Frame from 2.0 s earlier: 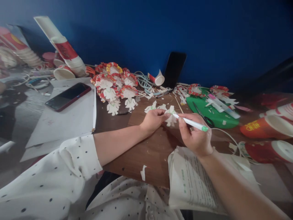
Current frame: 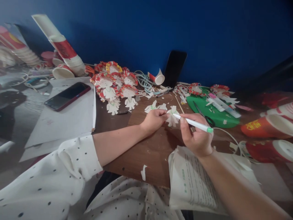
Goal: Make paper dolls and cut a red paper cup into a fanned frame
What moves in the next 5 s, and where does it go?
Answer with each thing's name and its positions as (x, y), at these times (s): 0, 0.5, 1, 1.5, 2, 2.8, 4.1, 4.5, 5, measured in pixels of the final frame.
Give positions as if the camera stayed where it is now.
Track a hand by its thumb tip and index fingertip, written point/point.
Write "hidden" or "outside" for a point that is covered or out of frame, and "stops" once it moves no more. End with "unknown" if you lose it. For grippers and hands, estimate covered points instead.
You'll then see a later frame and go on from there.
white marker with green end: (193, 123) (189, 123) (190, 123) (192, 122) (190, 122) (201, 117) (194, 117) stops
right hand: (182, 120)/(181, 117) (179, 121)/(178, 116) (179, 122)/(178, 117) (182, 120)/(181, 116) (180, 120)/(179, 116) (192, 114)/(192, 108) (183, 114)/(186, 109) stops

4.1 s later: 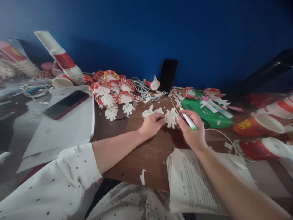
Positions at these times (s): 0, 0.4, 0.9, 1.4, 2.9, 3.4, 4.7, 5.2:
small white paper doll body: (159, 111) (159, 111) (159, 111) (159, 111) (159, 111) (159, 111) (150, 104) (160, 116)
left hand: (167, 119)/(166, 122) (166, 118)/(165, 121) (165, 118)/(165, 118) (154, 104)/(156, 101) (160, 115)/(155, 110) (160, 114)/(157, 111) (146, 102)/(145, 105) (156, 110)/(154, 113)

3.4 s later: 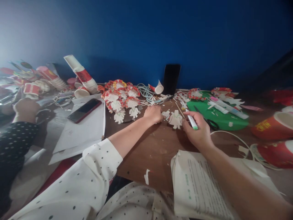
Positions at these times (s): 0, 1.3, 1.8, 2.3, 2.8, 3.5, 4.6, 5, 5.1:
white marker with green end: (192, 120) (193, 120) (195, 119) (199, 118) (196, 118) (195, 119) (193, 119) stops
white paper doll body with green marks: (176, 119) (176, 118) (178, 116) (180, 115) (178, 116) (178, 117) (175, 118) stops
small white paper doll body: (166, 115) (153, 106) (163, 118) stops
left hand: (165, 117)/(161, 114) (150, 106)/(149, 108) (159, 113)/(158, 115) (145, 102)/(146, 103) (151, 113)/(147, 110) (152, 116)/(148, 110) (152, 111)/(151, 110) (154, 109)/(150, 114) (154, 109)/(149, 115)
right hand: (184, 120)/(184, 114) (184, 118)/(186, 114) (186, 117)/(188, 112) (188, 116)/(190, 111) (186, 117)/(189, 112) (186, 117)/(188, 112) (184, 118)/(185, 113) stops

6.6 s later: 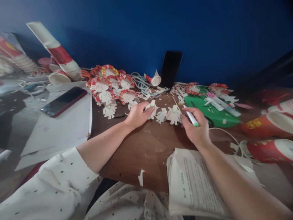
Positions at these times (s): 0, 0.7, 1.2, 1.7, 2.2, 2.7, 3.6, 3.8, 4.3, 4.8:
white marker with green end: (191, 117) (191, 117) (191, 117) (192, 116) (201, 110) (188, 108) stops
white paper doll body with green collar: (152, 109) (156, 118) (157, 117) (157, 114) (157, 114) (157, 114) (173, 114) (171, 116) (167, 110) (167, 110)
left hand: (154, 107)/(146, 113) (153, 109)/(154, 105) (153, 109)/(154, 104) (153, 108)/(154, 103) (152, 108)/(154, 105) (152, 108)/(154, 106) (175, 105)/(172, 108) (174, 104)/(170, 110) (164, 98)/(161, 103) (163, 98)/(161, 104)
right hand: (182, 115)/(183, 110) (182, 115)/(183, 110) (182, 115)/(183, 110) (183, 115)/(185, 109) (194, 108)/(194, 101) (188, 112)/(187, 107) (178, 115)/(181, 125) (173, 117)/(177, 127) (209, 84)/(205, 85) (196, 83)/(198, 84)

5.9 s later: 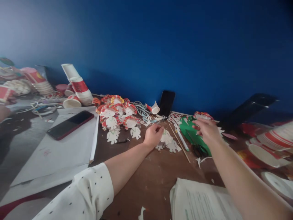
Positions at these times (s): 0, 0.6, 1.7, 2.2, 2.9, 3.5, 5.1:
white paper doll body with green collar: (166, 137) (167, 139) (172, 133) (169, 137) stops
cut red paper cup piece: (153, 109) (153, 109) (153, 109) (153, 109) (153, 109) (156, 108) (170, 136)
left hand: (162, 127)/(162, 131) (166, 129)/(165, 133) (162, 126)/(162, 130) (163, 128)/(165, 130) (163, 130)/(164, 131) (158, 111)/(157, 106) (168, 134)/(166, 134)
right hand: (194, 121)/(195, 118) (169, 138)/(168, 137) (175, 136)/(176, 129) (174, 141)/(173, 133) (172, 143)/(168, 137) (171, 144)/(166, 139) (172, 141)/(173, 133)

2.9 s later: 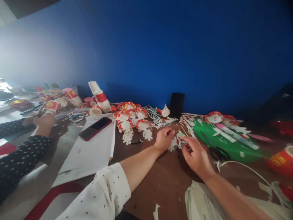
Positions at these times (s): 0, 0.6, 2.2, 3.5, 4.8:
cut red paper cup piece: (163, 111) (166, 111) (183, 137) (185, 137) (173, 125)
black scissors: (216, 150) (216, 150) (216, 150) (216, 150) (210, 148)
left hand: (174, 131)/(175, 133) (168, 113)/(166, 108) (178, 134)/(178, 134) (175, 128)/(177, 133) (164, 123)/(170, 124)
right hand: (183, 144)/(179, 138) (183, 144)/(177, 139) (183, 141)/(184, 134) (197, 134)/(191, 131) (208, 151)/(209, 151)

